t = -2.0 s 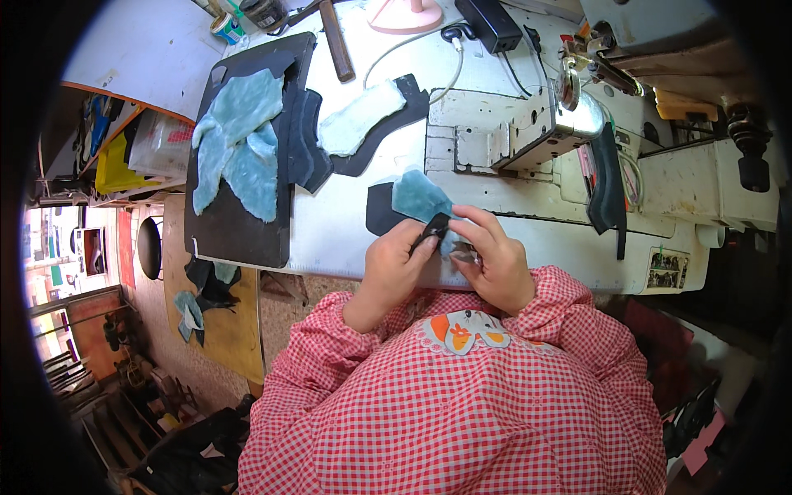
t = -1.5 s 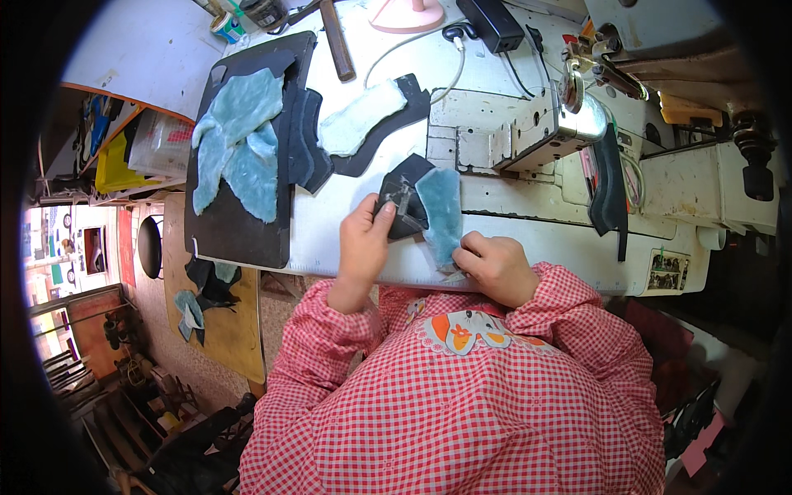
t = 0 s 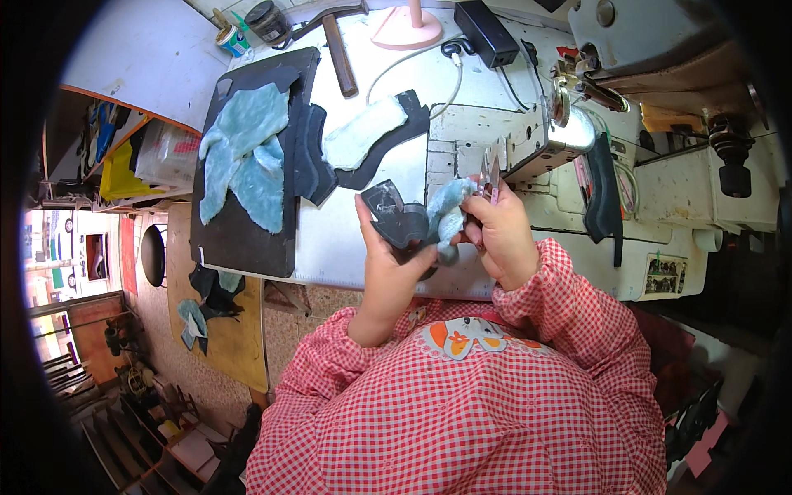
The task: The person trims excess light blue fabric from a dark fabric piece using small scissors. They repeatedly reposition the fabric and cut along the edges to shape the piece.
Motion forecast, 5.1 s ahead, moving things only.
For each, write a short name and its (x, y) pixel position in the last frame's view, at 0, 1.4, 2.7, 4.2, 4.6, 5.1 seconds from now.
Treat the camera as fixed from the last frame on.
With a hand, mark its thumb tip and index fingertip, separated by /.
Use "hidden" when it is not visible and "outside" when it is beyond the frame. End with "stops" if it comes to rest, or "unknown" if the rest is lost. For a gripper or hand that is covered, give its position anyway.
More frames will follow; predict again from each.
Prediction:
dark fabric piece with light blue fleece lining: (429, 218) (445, 266) (447, 272) (435, 237) (442, 268) (448, 273)
small metal thread scissors: (491, 177) (464, 252) (462, 245) (454, 254) (475, 270) (464, 252)
left hand: (432, 246)/(361, 197) (430, 254)/(436, 231) (427, 253)/(432, 228) (432, 257)/(440, 241) (431, 247)/(436, 236) (438, 250)/(444, 240)
right hand: (460, 194)/(462, 184) (470, 267)/(476, 237) (462, 262)/(471, 241) (457, 264)/(456, 247) (456, 277)/(458, 258) (463, 266)/(476, 250)

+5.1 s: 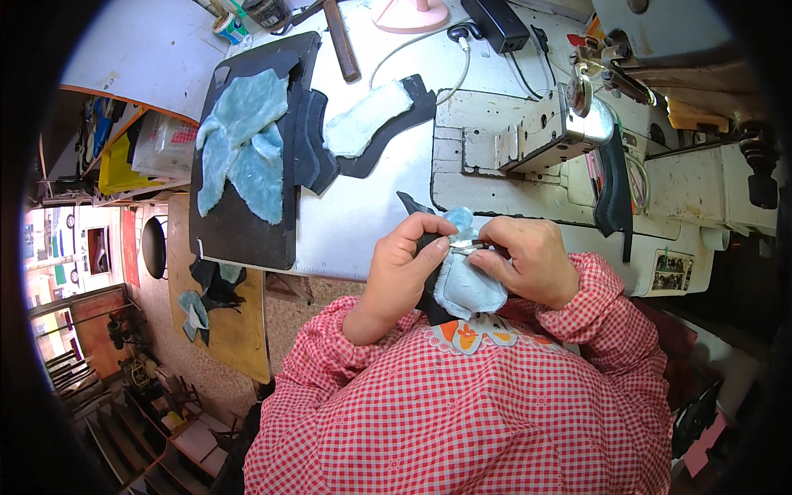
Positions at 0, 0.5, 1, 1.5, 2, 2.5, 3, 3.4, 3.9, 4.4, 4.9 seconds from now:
dark fabric piece with light blue fleece lining: (455, 266) (455, 268) (450, 247) (442, 229) (459, 213) (451, 249) stops
small metal thread scissors: (473, 245) (473, 248) (516, 227) (489, 214) (504, 212) (485, 243) (480, 243) (480, 241) (480, 242) stops
left hand: (446, 242)/(451, 232) (445, 245)/(452, 233) (444, 250)/(447, 234) (437, 286)/(431, 288) (439, 233)/(450, 215) (443, 240)/(457, 224) stops
right hand: (471, 259)/(485, 243) (470, 261)/(486, 245) (497, 238)/(500, 222) (486, 221)/(461, 208) (469, 229)/(468, 205) (488, 261)/(493, 227) stops

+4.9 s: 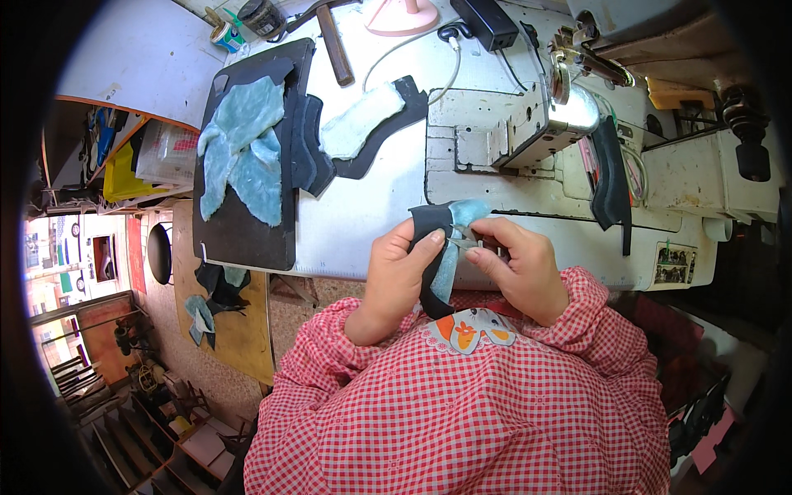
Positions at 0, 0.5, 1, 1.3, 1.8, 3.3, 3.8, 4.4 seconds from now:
dark fabric piece with light blue fleece lining: (443, 247) (443, 238) (446, 241) (448, 243) (447, 227) (454, 215) (447, 250) (446, 234)
small metal thread scissors: (478, 241) (474, 237) (475, 241) (511, 202) (460, 255) (511, 202) (491, 218) (492, 229)
left hand: (438, 232)/(449, 219) (439, 234)/(448, 216) (443, 236)/(452, 218) (445, 239)/(455, 225) (446, 245)/(452, 229) (441, 255)/(453, 237) (418, 231)/(413, 219) (436, 230)/(414, 196)
right hand: (469, 254)/(473, 230) (472, 251)/(481, 226) (469, 250)/(474, 226) (500, 227)/(498, 197) (466, 252)/(464, 238) (506, 212)/(508, 201) (460, 242)/(461, 196) (470, 233)/(483, 191)

